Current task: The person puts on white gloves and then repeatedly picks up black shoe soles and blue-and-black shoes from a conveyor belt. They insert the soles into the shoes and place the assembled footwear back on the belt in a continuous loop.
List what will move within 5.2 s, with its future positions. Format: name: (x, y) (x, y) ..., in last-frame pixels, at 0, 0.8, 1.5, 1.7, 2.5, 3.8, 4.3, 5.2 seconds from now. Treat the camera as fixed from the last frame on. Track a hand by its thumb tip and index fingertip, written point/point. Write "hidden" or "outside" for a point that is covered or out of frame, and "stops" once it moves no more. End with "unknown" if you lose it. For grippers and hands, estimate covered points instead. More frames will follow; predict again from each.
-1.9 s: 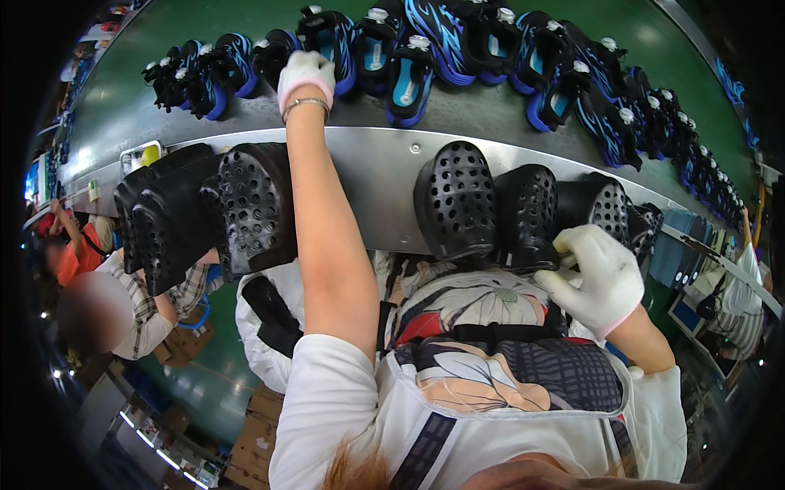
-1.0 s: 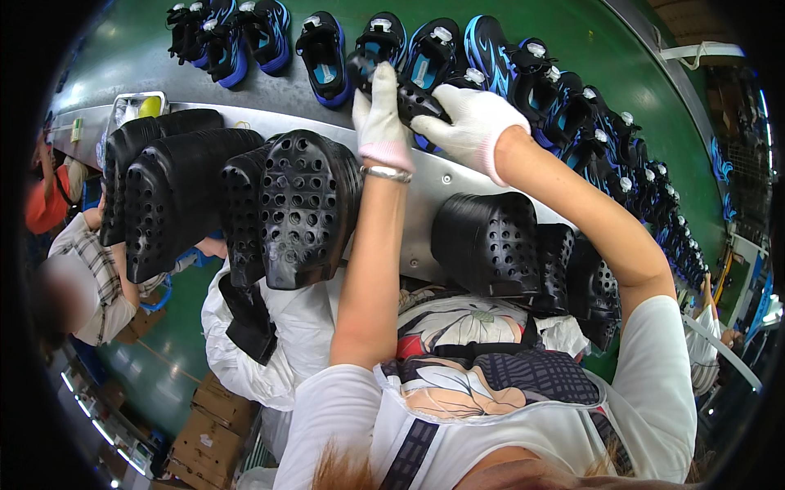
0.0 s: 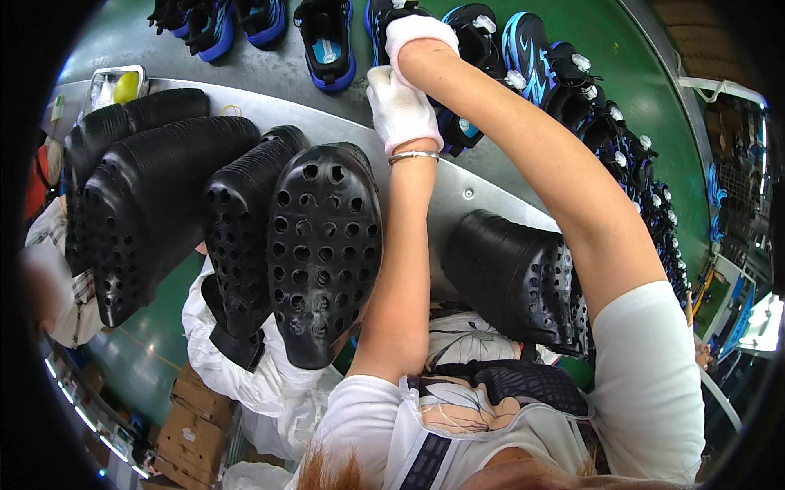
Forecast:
black perforated shoe insert: (549, 289) (549, 289) (549, 289) (549, 289) (549, 289) (507, 185) (481, 116) hidden
black and blue sneaker: (386, 27) (393, 14) (414, 76) (431, 65) (276, 17) stops
black and blue sneaker: (473, 39) (473, 39) (502, 50) (519, 65) (441, 76) (465, 61) (427, 67) (401, 52)
black and blue sneaker: (462, 126) (462, 126) (547, 67) (550, 84) (485, 66) stops
left hand: (415, 77)/(402, 75) (404, 76)/(391, 71) (419, 69)/(399, 63) (432, 65)/(405, 66) (461, 126)/(444, 96) (411, 75)/(430, 87) (424, 36)/(412, 36) (444, 124)/(432, 113)
right hand: (397, 49)/(402, 41) (399, 37)/(404, 31) (507, 113)/(509, 95) (522, 124)/(526, 108) (563, 317)/(569, 273) (508, 207)/(507, 180) (500, 121)/(515, 122) (426, 88)/(421, 75)

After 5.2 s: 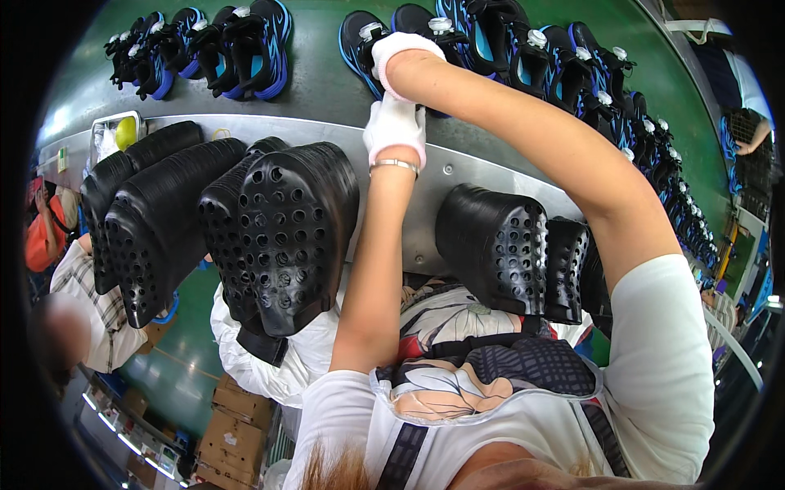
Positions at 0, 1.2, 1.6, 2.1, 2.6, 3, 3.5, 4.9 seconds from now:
black perforated shoe insert: (568, 269) (558, 266) (479, 165) (435, 88) (404, 48) hidden hidden hidden
black and blue sneaker: (367, 51) (336, 58) (336, 58) (336, 58) (336, 58) (336, 58) (309, 51) (257, 46)
black and blue sneaker: (426, 33) (426, 33) (426, 33) (426, 33) (395, 37) (387, 36) (377, 59) (304, 31)
black and blue sneaker: (478, 32) (478, 32) (478, 32) (478, 32) (478, 32) (478, 32) (478, 32) (412, 45)
left hand: (421, 111)/(410, 102) (439, 179)/(425, 153) (454, 151)/(502, 123) (435, 88)/(432, 81) (431, 92)/(423, 77) (425, 93)/(414, 89) (380, 99)/(371, 94) (430, 67)/(415, 50)
right hand: (396, 80)/(392, 69) (564, 323)/(584, 302) (552, 256)/(556, 208) (474, 120)/(489, 111) (428, 58)/(436, 53) (413, 61)/(405, 54) (415, 65)/(422, 58) (515, 292)/(533, 260)

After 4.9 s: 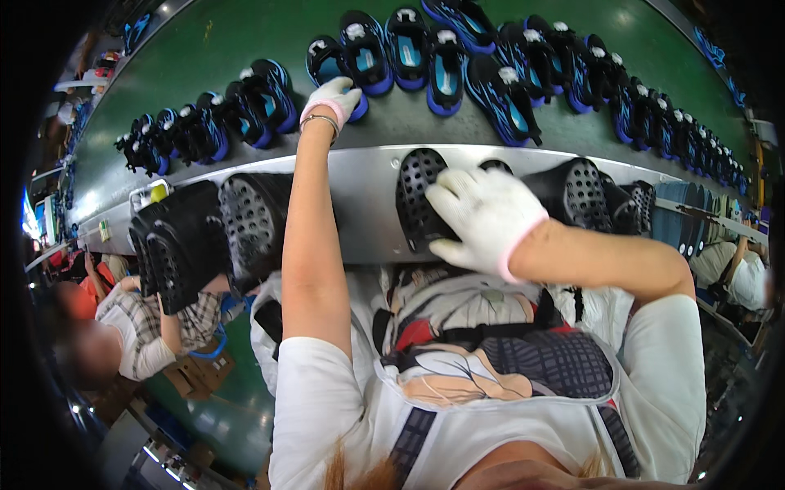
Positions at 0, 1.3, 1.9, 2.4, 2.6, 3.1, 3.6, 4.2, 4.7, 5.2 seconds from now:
black perforated shoe insert: (423, 196) (334, 90) hidden hidden hidden hidden hidden hidden hidden hidden
black and blue sneaker: (334, 76) (309, 74) (302, 79) (303, 72) (305, 74) (296, 85) stops
black and blue sneaker: (365, 51) (365, 51) (365, 51) (365, 51) (365, 51) (365, 51) (365, 51) (365, 51) (348, 55) (252, 98)
black and blue sneaker: (407, 47) (407, 47) (407, 47) (407, 47) (407, 47) (407, 47) (370, 36) (389, 48) (385, 67) (385, 67)
black and blue sneaker: (446, 70) (446, 70) (446, 70) (446, 70) (446, 70) (446, 70) (446, 70) (427, 64) (327, 61) (327, 61)
black and blue sneaker: (503, 98) (503, 98) (503, 98) (503, 98) (503, 98) (503, 98) (503, 98) (476, 90) (492, 85) (380, 70)
black and blue sneaker: hidden hidden hidden hidden hidden (500, 49) (525, 37) (524, 25) hidden hidden
left hand: (356, 86)/(345, 78) (339, 110)/(331, 101) (356, 104)/(349, 105) (343, 98)/(334, 100) (333, 86)/(319, 80) (408, 81)/(395, 76) (399, 74)/(376, 61) (428, 75)/(408, 76) (363, 77)/(356, 71) (355, 113)/(333, 96)
right hand: (440, 239)/(447, 205) (346, 88)/(370, 84) (330, 87)/(325, 82) (315, 73)/(322, 67) (438, 22)/(449, 23) (509, 81)/(521, 79) (522, 35)/(533, 30) (497, 112)/(517, 107) (508, 74)/(522, 75) (508, 261)/(512, 221)

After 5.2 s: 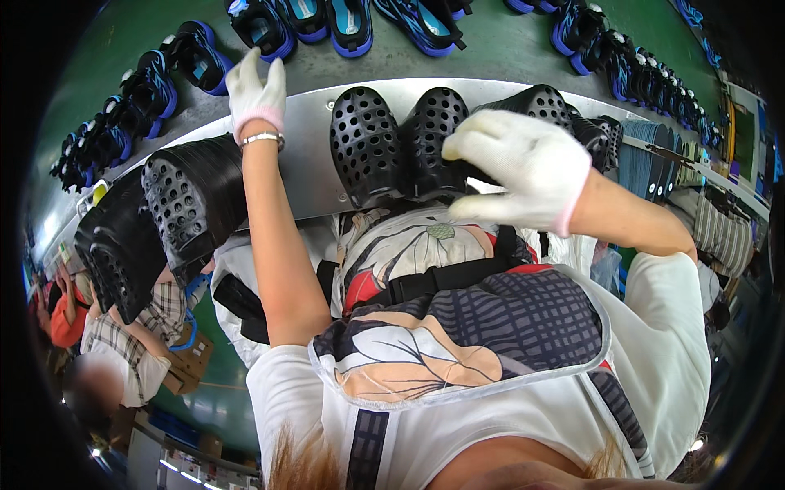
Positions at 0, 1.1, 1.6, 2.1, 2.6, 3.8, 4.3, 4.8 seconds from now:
black perforated shoe insert: (438, 137) (247, 75) (259, 34) (333, 13) (354, 26) hidden hidden hidden
black perforated shoe insert: (365, 145) (365, 145) (365, 145) (365, 145) (365, 145) (365, 145) (365, 145) (349, 136)
black and blue sneaker: (304, 17) (304, 17) (304, 17) (223, 32) (190, 57) stops
black and blue sneaker: (417, 22) (417, 22) (417, 22) (417, 22) (417, 22) (292, 16) (292, 39) (292, 39)
left hand: (276, 62)/(253, 49) (218, 73)/(240, 47) (255, 53)/(241, 48) (250, 51)/(235, 48) (284, 46)/(272, 37) (329, 36)/(319, 27) (297, 74)/(285, 67) (294, 92)/(287, 85)
right hand: (462, 199)/(461, 153) (277, 89)/(299, 53) (260, 37)/(289, 18) (328, 13)/(366, 2) (348, 23)/(389, 22) (294, 13)/(310, 6) (382, 181)/(386, 138) (385, 184)/(388, 156)

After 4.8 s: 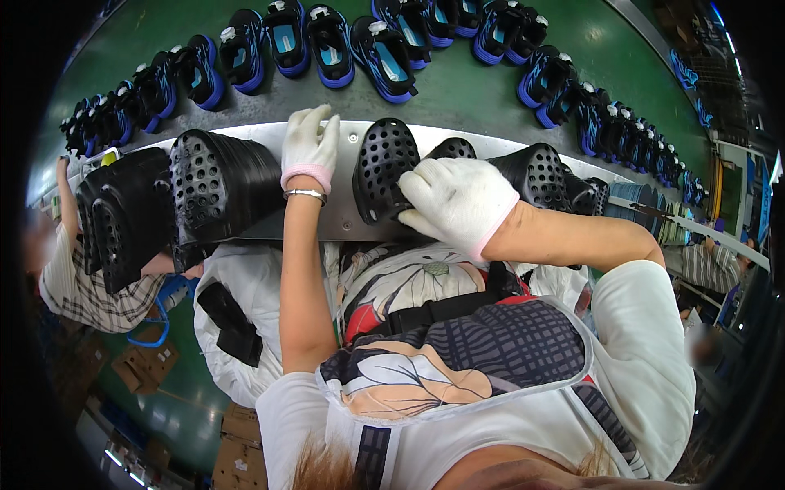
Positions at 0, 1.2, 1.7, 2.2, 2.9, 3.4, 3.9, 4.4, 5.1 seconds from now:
black perforated shoe insert: (386, 168) (300, 44) hidden hidden hidden hidden hidden hidden hidden
black and blue sneaker: (330, 45) (274, 26) (256, 44) (254, 49) (257, 46) (249, 63) stops
black and blue sneaker: (384, 58) (384, 58) hidden hidden hidden (350, 38) (333, 43) (367, 49) (370, 74)
black and blue sneaker: hidden (340, 60) (340, 60) (340, 60) (340, 60) (340, 60) (369, 21) (404, 27) (390, 53)
black and blue sneaker: hidden hidden hidden hidden hidden (411, 4) (400, 8) (448, 45) (425, 57)
left hand: (334, 117)/(328, 109) (298, 63)/(296, 58) (309, 66)/(303, 61) (311, 62)/(306, 68) (303, 64)/(292, 64) (383, 68)/(369, 43) (380, 64)/(363, 46) (419, 71)/(409, 56) (365, 30)/(356, 29)
right hand: (411, 218)/(420, 193) (319, 46)/(347, 40) (294, 50)/(291, 41) (274, 41)/(279, 39) (262, 49)/(260, 48) (428, 29)/(421, 12) (399, 33)/(411, 24) (449, 75)/(464, 73) (454, 85)/(458, 70)

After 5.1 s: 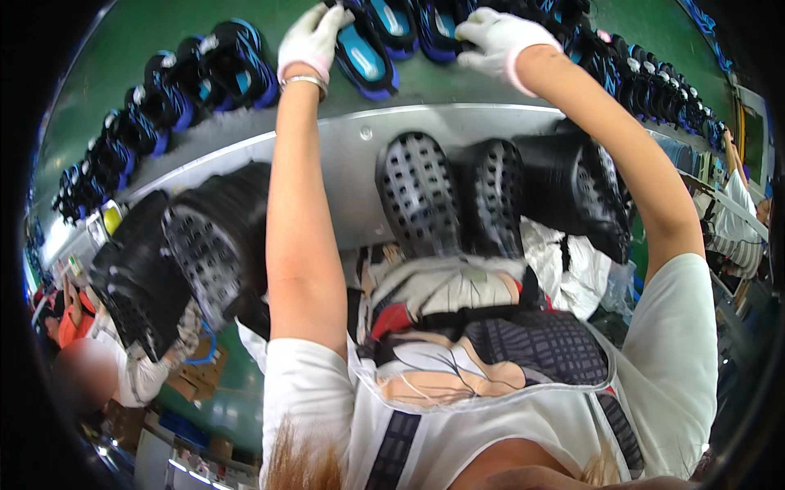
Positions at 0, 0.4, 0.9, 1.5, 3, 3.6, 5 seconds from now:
black perforated shoe insert: (417, 194) (396, 200) (390, 197) (327, 127) hidden hidden hidden
black perforated shoe insert: (495, 196) (495, 196) (495, 196) (495, 196) (495, 196) (475, 196) (323, 65)
black and blue sneaker: (361, 55) (337, 52) (337, 52) (337, 52) (311, 53) (244, 75) (217, 82)
left hand: (339, 12)/(329, 11) (306, 91)/(295, 82) (304, 123)/(308, 113) (263, 88)/(288, 86) (353, 83)/(345, 82) (286, 107)/(272, 95) (281, 37)/(295, 33)
right hand: (462, 60)/(463, 39) (432, 259)/(445, 219) (428, 249)/(435, 219) (345, 160)/(374, 118) (316, 51)/(324, 42) (498, 261)/(509, 218) (343, 91)/(377, 66)

